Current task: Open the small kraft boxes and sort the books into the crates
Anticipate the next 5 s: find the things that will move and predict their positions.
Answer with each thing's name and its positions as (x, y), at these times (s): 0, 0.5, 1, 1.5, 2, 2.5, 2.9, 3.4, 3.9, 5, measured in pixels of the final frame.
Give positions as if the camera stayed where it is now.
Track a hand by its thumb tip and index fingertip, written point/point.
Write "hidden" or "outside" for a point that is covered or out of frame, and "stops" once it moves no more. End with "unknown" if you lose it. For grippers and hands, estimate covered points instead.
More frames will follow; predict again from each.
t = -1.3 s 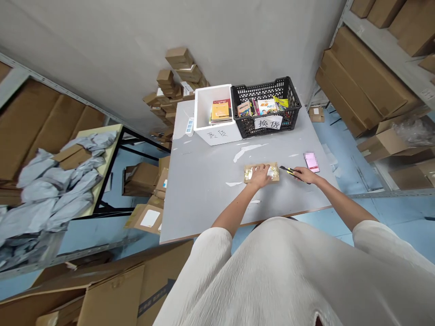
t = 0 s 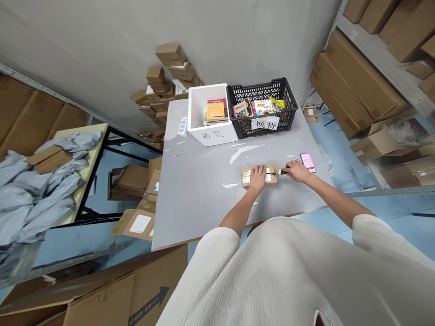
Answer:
black and yellow utility knife: (283, 171) (285, 161) (268, 166) (275, 176) (279, 167) (280, 171) (285, 167) (281, 168) (278, 167) (285, 172)
left hand: (263, 177)/(267, 165) (266, 178)/(266, 166) (262, 186)/(262, 175) (257, 176)/(257, 168) (267, 187)/(265, 168) (265, 181)/(266, 172) stops
right hand: (286, 173)/(282, 172) (287, 165)/(284, 159) (270, 170)/(267, 167) (271, 175)/(272, 173) (275, 165)/(277, 164) (275, 170)/(277, 172) (285, 169)/(285, 170) (283, 169)/(282, 170) (278, 169)/(278, 170) (285, 173)/(285, 175)

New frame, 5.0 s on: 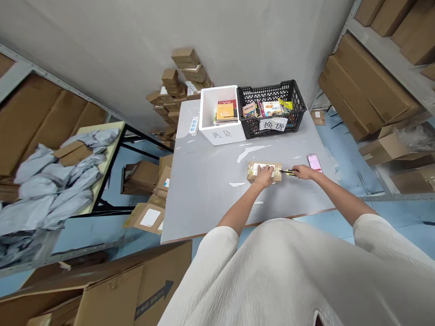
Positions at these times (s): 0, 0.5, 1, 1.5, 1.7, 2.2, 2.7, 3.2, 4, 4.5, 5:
black and yellow utility knife: (292, 172) (292, 174) (290, 173) (292, 172) (293, 170) (299, 171) (299, 169) (293, 168) hidden hidden (300, 177)
left hand: (272, 180)/(273, 172) (271, 174)/(275, 163) (273, 171)/(274, 163) (273, 172)/(273, 164) (273, 173)/(274, 165) (274, 174)/(273, 164) (264, 178)/(263, 169) (254, 179)/(252, 168) (256, 181)/(249, 163) (257, 182)/(258, 177) (258, 184)/(259, 184)
right hand: (292, 174)/(292, 175) (293, 177)/(289, 173) (292, 176)/(288, 171) (294, 175)/(291, 170) (295, 173)/(292, 168) (303, 174)/(302, 171) (302, 173)/(302, 171) (291, 172)/(290, 169) (285, 162)/(284, 165) (284, 164)/(279, 161) (282, 165)/(278, 164)

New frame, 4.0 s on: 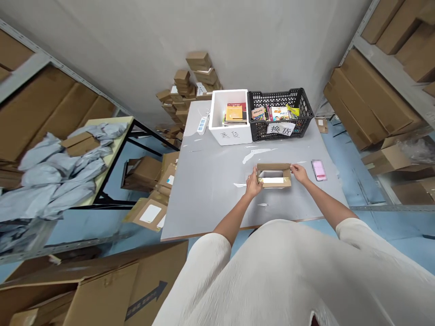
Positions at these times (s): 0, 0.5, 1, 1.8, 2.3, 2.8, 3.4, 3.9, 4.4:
white foam wrapping sheet: hidden hidden (269, 176) (269, 176) (269, 176) (269, 176) (269, 176) (268, 177) (297, 148)
left hand: (261, 183)/(255, 165) (262, 184)/(263, 179) (264, 186)/(265, 186) (263, 193)/(262, 170) (259, 193)/(259, 171) stops
right hand: (291, 166)/(289, 169) (289, 167)/(285, 165) (287, 168)/(284, 168) (278, 176)/(282, 166) (291, 173)/(290, 161) (277, 176)/(274, 173) (276, 175)/(273, 174) (277, 172)/(275, 172) (306, 156)/(305, 155)

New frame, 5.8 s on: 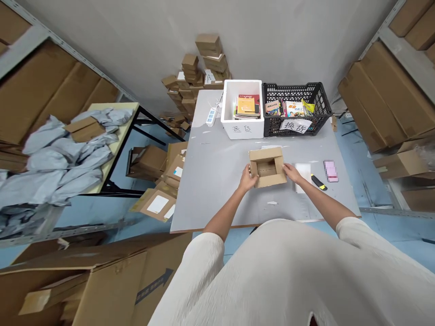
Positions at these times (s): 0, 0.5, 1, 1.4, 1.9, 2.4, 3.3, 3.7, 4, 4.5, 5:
small kraft box: (266, 168) (250, 155) (246, 152) stops
white foam wrapping sheet: (302, 177) (302, 177) (302, 177) (302, 177) (303, 177) (301, 175) (292, 178) (286, 179) stops
left hand: (258, 176)/(249, 162) (240, 164)/(233, 152) (240, 163)/(237, 153) (263, 167)/(263, 157) (291, 184)/(292, 177) (298, 190)/(296, 181) (282, 181)/(279, 179) (274, 190)/(272, 182) (278, 195)/(279, 186) (282, 202)/(280, 191) (271, 189)/(270, 181)
right hand: (282, 165)/(280, 165) (261, 155)/(264, 152) (262, 153)/(263, 150) (283, 161)/(282, 160) (307, 180)/(306, 177) (305, 184)/(303, 180) (287, 181)/(285, 180) (292, 185)/(290, 182) (293, 186)/(291, 182) (288, 187)/(286, 185) (279, 182)/(277, 186)

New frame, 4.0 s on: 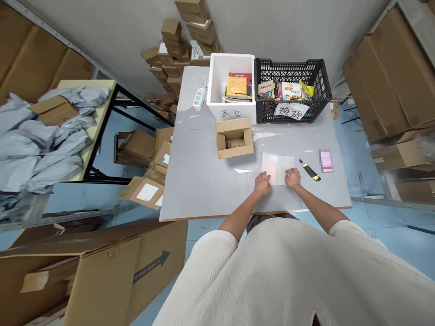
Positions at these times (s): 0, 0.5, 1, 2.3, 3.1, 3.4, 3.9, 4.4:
white foam wrapping sheet: (277, 169) (278, 169) (276, 171) (258, 175) (254, 176) (246, 177) stops
small orange book: hidden hidden hidden hidden hidden (216, 186) (219, 185) (237, 182)
left hand: (270, 185)/(271, 177) (274, 193)/(272, 182) (262, 180)/(262, 171) (232, 183)/(233, 175) (238, 185)/(230, 177) (219, 188)/(214, 178) (225, 192)/(220, 184) (237, 190)/(235, 182)
right hand: (286, 177)/(284, 173) (280, 178)/(279, 175) (270, 173)/(268, 177) (249, 178)/(248, 179) (237, 179)/(236, 181) (232, 182)/(232, 184) (227, 186)/(228, 184) (242, 182)/(244, 179)

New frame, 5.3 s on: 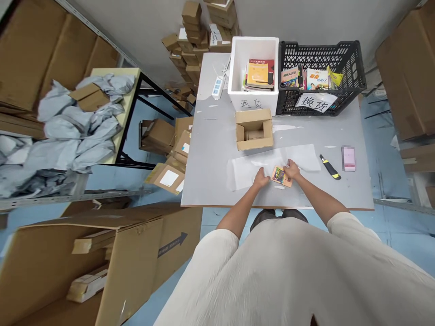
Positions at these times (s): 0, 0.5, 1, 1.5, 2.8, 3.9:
white foam wrapping sheet: (274, 166) (267, 160) (263, 163) (274, 150) (244, 119) (250, 127)
left hand: (270, 177)/(264, 167) (274, 172)/(271, 163) (271, 170)/(274, 161) (273, 159)/(275, 154) (248, 133)/(251, 124) (254, 139)/(261, 134)
right hand: (284, 167)/(285, 164) (272, 169)/(272, 168) (276, 162)/(276, 163) (279, 158)/(274, 158) (258, 129)/(252, 125) (268, 138)/(264, 137)

